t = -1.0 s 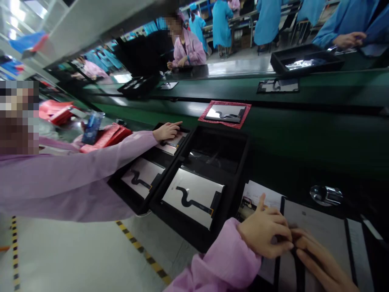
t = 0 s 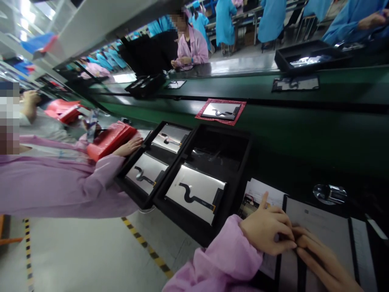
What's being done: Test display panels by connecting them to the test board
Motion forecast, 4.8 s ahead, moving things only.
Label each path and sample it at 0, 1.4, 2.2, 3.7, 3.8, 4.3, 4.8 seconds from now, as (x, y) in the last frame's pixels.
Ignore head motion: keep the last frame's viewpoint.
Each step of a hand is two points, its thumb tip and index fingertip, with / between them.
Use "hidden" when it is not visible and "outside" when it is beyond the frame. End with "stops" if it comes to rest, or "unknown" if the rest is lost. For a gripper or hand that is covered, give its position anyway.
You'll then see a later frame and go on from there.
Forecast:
display panel with black flex cable: (317, 247) (317, 247) (317, 247) (317, 247) (317, 247) (317, 247) (313, 255)
left hand: (296, 249)/(290, 243) (294, 243)/(288, 241) (294, 237)/(287, 235) (265, 259)/(265, 241) (265, 259)/(266, 241) (273, 283)/(282, 271) outside/(293, 285)
right hand: (297, 250)/(291, 251) (293, 250)/(292, 253) (293, 248)/(291, 246) (310, 250)/(302, 217) (312, 250)/(303, 217) outside/(361, 285) outside

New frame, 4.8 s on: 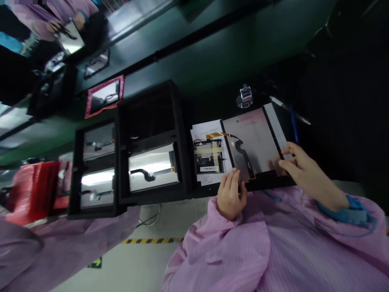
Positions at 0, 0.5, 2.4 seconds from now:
display panel with black flex cable: (254, 146) (255, 144) (228, 138)
left hand: (241, 182)/(243, 170) (237, 179)/(239, 173) (231, 158)/(222, 145)
right hand: (279, 160)/(280, 147) (293, 152)/(278, 143) (219, 155)/(211, 143)

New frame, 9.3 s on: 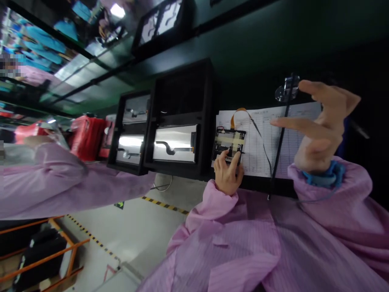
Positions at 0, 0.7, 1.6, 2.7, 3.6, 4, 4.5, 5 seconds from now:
display panel with black flex cable: (281, 136) (303, 141) (288, 147) (284, 145) stops
blue marker pen: hidden hidden (346, 148) (344, 138) (368, 202) (318, 187) (327, 192) (305, 204)
left hand: (239, 164)/(238, 153) (239, 167)/(240, 153) (238, 165)/(239, 155) (238, 168)/(242, 160) (252, 190)/(254, 190) (253, 188)/(257, 186) (254, 190)/(262, 185) (255, 193)/(262, 190)
right hand: (322, 148)/(269, 122) (311, 158)/(306, 134) (318, 157)/(316, 148) (332, 144)/(343, 141) (307, 176)/(306, 176) (293, 171)/(295, 184) (299, 174)/(303, 189) (280, 188)/(285, 199)

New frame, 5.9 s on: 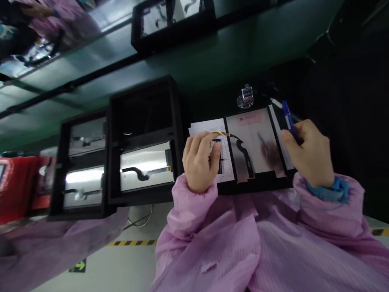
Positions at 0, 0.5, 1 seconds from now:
blue marker pen: (292, 126) (283, 129) (283, 129)
left hand: (222, 143)/(223, 138) (227, 144)/(226, 147) (227, 144)/(227, 149)
right hand: (283, 132)/(288, 138) (236, 143)/(233, 143) (231, 146)/(231, 149)

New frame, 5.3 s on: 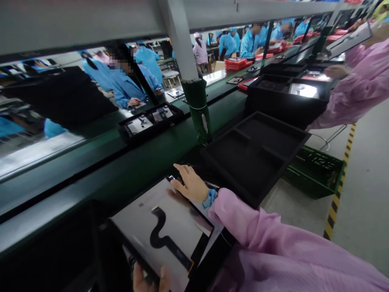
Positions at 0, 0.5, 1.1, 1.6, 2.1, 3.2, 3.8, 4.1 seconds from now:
display panel with black flex cable: hidden (122, 251) (138, 243) (136, 251) outside (44, 271) stops
right hand: (170, 182)/(172, 167) (162, 207)/(160, 210) (159, 215)/(158, 212) (157, 220)/(154, 213) (159, 217)/(159, 217) (165, 218)/(164, 222) stops

